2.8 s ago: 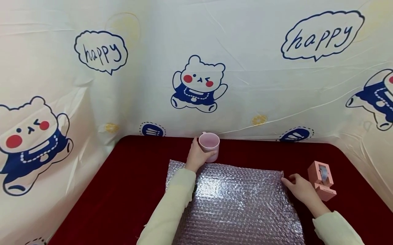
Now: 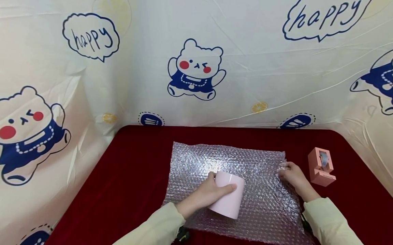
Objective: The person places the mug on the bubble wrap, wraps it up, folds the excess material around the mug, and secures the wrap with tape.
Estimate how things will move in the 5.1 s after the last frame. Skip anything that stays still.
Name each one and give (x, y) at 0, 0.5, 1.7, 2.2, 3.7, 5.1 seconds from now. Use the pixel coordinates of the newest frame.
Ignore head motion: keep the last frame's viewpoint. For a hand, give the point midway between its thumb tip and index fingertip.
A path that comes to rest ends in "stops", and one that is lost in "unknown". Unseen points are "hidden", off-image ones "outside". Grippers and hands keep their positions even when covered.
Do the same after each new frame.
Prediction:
pink ceramic mug: (227, 195) (228, 201) (235, 204) (236, 203) (234, 200) (236, 199)
left hand: (222, 182) (225, 185) (232, 189) (234, 192) (229, 189) (170, 174)

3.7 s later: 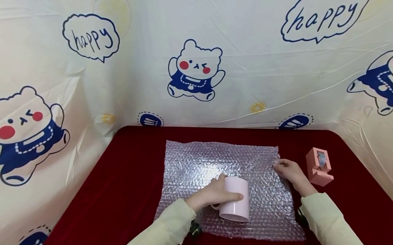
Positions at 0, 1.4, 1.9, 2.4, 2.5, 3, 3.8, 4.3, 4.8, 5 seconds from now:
bubble wrap sheet: (226, 189) (225, 189) (224, 189) (223, 187) (223, 187) (218, 186) (214, 184) stops
left hand: (228, 189) (169, 174) (164, 183) (168, 173) (170, 171) (174, 165) (176, 161) (177, 160) (180, 159) (182, 158)

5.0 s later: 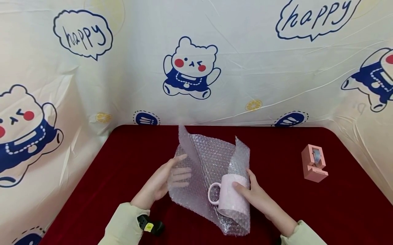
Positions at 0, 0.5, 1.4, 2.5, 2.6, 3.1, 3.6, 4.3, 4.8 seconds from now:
bubble wrap sheet: (211, 182) (215, 180) (227, 181) stops
left hand: (178, 157) (188, 153) (214, 158) (228, 163) (229, 163) (233, 168) (221, 174) (214, 174) (213, 174)

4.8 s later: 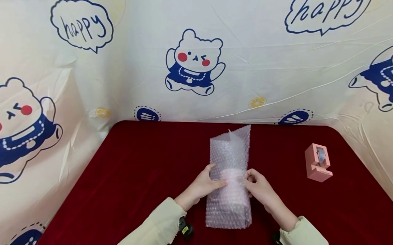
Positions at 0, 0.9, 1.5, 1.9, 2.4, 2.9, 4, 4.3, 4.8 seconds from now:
pink ceramic mug: (233, 189) (233, 188) (232, 187) (233, 187) (234, 187) (237, 178) (235, 171) (234, 172) (233, 174)
bubble wrap sheet: (229, 180) (230, 180) (230, 181) (230, 181) (232, 182) (235, 165) (238, 157) (237, 159) (235, 161)
left hand: (215, 173) (217, 173) (215, 173) (211, 173) (219, 173) (219, 160) (217, 167) stops
right hand: (238, 182) (233, 181) (236, 182) (238, 180) (236, 185) (240, 170) (236, 175) stops

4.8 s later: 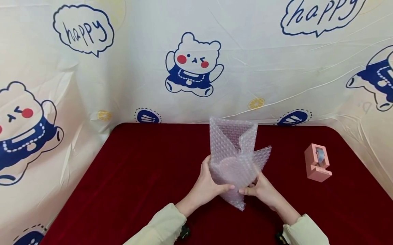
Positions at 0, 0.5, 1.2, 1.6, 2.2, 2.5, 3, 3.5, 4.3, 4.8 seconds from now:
bubble wrap sheet: (235, 161) (236, 162) (235, 166) (235, 167) (234, 170) (233, 171) (233, 170) (233, 170) (232, 171) (232, 172)
right hand: (234, 178) (235, 178) (239, 173) (235, 170) (231, 170) (230, 170) (229, 164) (233, 161) (235, 167) (229, 165)

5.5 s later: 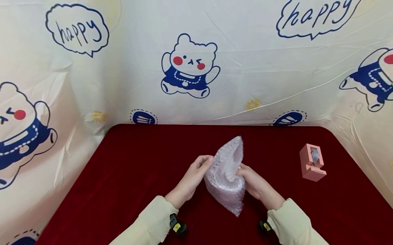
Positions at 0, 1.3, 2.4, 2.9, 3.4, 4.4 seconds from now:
left hand: (208, 159) (213, 158) (217, 161) (218, 164) stops
right hand: (224, 169) (229, 165) (237, 159) (231, 162) (227, 168) (225, 170)

